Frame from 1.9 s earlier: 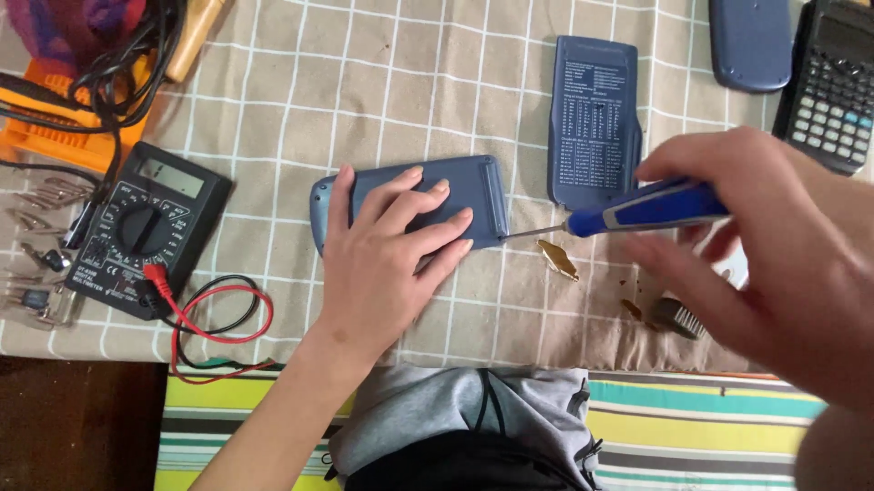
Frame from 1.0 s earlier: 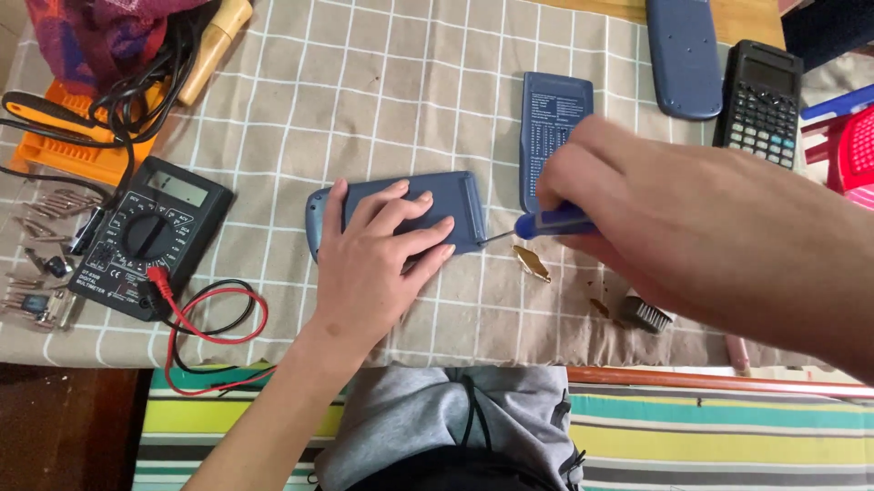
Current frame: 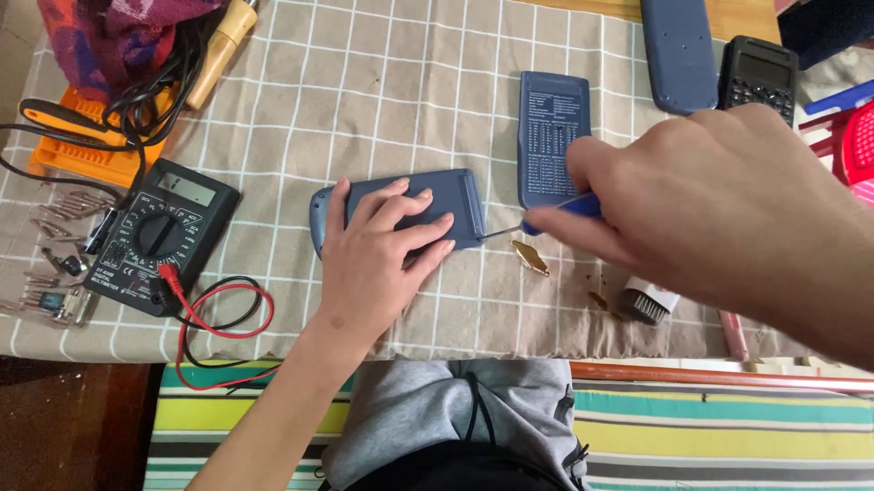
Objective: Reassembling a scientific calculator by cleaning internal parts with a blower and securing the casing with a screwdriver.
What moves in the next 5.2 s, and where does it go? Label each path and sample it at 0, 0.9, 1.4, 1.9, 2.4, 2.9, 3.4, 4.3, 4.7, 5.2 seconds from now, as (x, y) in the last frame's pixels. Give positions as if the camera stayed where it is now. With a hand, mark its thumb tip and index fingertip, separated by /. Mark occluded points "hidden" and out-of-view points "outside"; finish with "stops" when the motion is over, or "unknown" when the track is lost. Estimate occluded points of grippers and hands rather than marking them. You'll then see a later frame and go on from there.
blue-handled screwdriver: (563, 213) (560, 217) (551, 218) (545, 225) (552, 220) (570, 217) (526, 227) (535, 225) (567, 222) (513, 219)
right hand: (540, 223)/(625, 192) (580, 232)/(571, 197) (554, 239)/(582, 230) (580, 222)/(571, 214) (535, 239)/(556, 231) (592, 245)/(544, 180) (525, 231)/(557, 234) (556, 216)/(585, 226) (540, 238)/(563, 239) (579, 198)/(567, 206)

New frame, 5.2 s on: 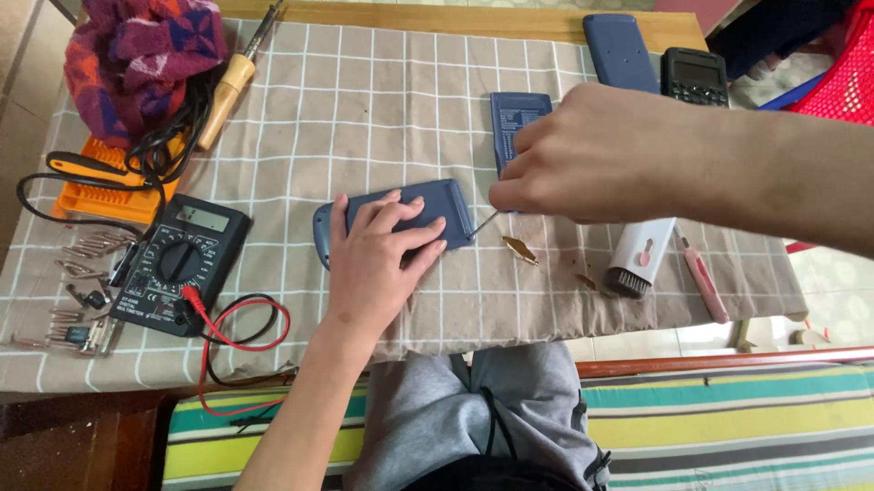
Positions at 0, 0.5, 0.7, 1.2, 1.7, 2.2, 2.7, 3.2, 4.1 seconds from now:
blue-handled screwdriver: (497, 213) (522, 210) (521, 214) (493, 220) (515, 204) (520, 201) (502, 222) (511, 220) (535, 213)
left hand: (438, 244)/(444, 230) (445, 240)/(446, 226) (442, 241)/(443, 226) (435, 237)/(441, 223) (439, 240)/(445, 221) (447, 244)/(450, 216) stops
right hand: (550, 188)/(541, 195) (523, 209)/(528, 209) (541, 226)/(524, 205) (548, 215)/(543, 220) (528, 212)/(519, 200) (548, 184)/(534, 193) (540, 191)/(540, 203) (550, 206)/(536, 207) (571, 199)/(558, 203)

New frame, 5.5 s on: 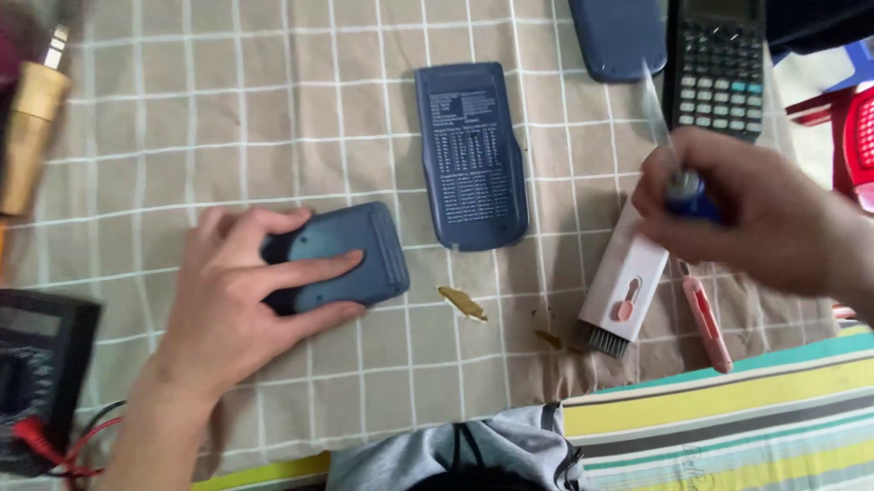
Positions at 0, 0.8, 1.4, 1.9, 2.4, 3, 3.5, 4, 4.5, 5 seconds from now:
blue-handled screwdriver: (686, 191) (549, 214) (539, 217) (557, 191) (551, 219) (513, 203) (407, 198) (404, 184) (404, 185) (446, 232)
right hand: (638, 222)/(653, 208) (513, 220)/(518, 217) (515, 223)/(516, 216) (511, 203)/(511, 204) (503, 228)/(502, 210) (473, 204)/(480, 203) (382, 204)/(395, 210) (379, 205)/(411, 222) (379, 204)/(402, 222) (419, 246)/(393, 221)

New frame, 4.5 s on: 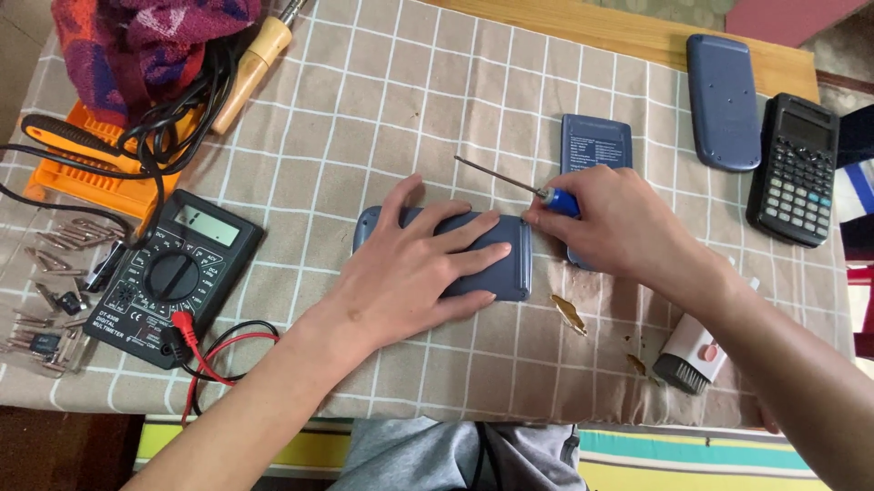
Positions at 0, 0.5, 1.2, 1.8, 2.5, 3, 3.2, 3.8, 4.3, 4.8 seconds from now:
blue-handled screwdriver: (556, 200) (586, 247) (707, 166) (656, 172) (649, 170) (644, 167) (645, 166) (645, 164) (625, 173) (623, 183)
right hand: (530, 211)/(540, 231) (561, 252)/(534, 228) (746, 159)/(769, 128) (685, 124)/(701, 131) (677, 121)/(692, 131) (670, 117)/(687, 129) (669, 115)/(687, 127) (669, 109)/(691, 120) (647, 181)/(668, 124) (588, 186)/(701, 177)

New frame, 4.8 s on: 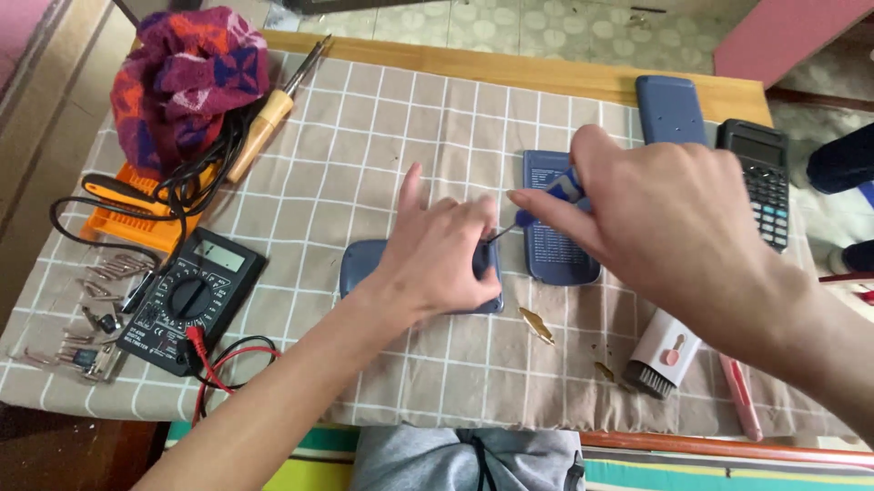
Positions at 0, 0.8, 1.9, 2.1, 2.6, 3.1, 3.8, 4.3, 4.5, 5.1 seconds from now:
blue-handled screwdriver: (549, 199) (530, 208) (533, 188) (527, 191) (517, 188) (513, 205) (525, 199) (514, 202) (502, 217) (520, 210)
left hand: (492, 268)/(481, 239) (513, 231)/(508, 229) (514, 230)/(504, 238) (515, 225)/(497, 232) (507, 225)/(512, 228) stops
right hand: (520, 203)/(611, 190) (513, 170)/(580, 155) (510, 145)/(615, 147) (510, 159)/(590, 159) (527, 211)/(542, 156) (543, 204)/(542, 187) (535, 207)/(553, 183) (570, 199)/(537, 190) (520, 201)/(559, 188) (539, 185)/(580, 184)

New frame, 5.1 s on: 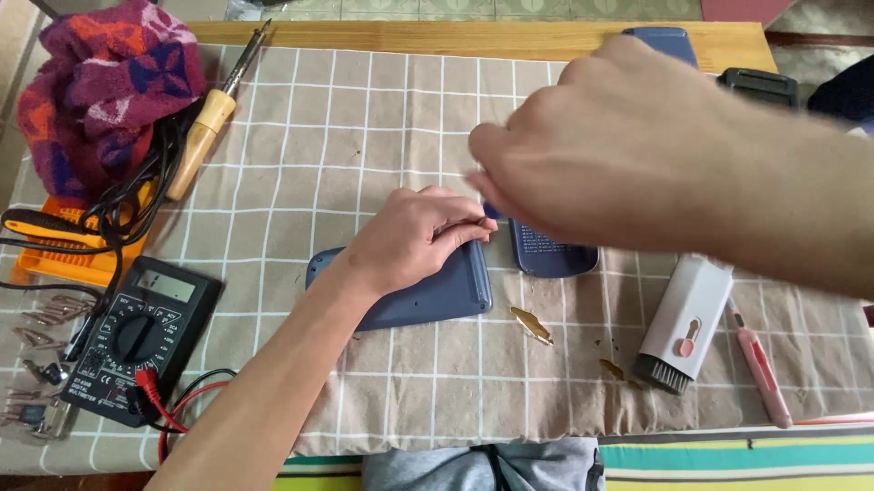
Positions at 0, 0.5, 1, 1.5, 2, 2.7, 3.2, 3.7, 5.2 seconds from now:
blue-handled screwdriver: (492, 209) (489, 200) (596, 143) (561, 180) (551, 184) (523, 184) (505, 184) (535, 177) (598, 216)
left hand: (485, 230)/(491, 228) (487, 248)/(485, 198) (493, 264)/(501, 165) (493, 257)/(501, 178) (494, 257)/(491, 217) (496, 259)/(485, 220) (497, 263)/(497, 193) (494, 254)/(508, 194) (473, 267)/(468, 212)
right hand: (509, 177)/(558, 171) (489, 179)/(539, 164) (593, 93)/(609, 125) (553, 168)/(581, 166) (543, 174)/(579, 176) (574, 175)/(532, 152) (524, 185)/(548, 155) (536, 187)/(603, 188) (579, 232)/(586, 221)

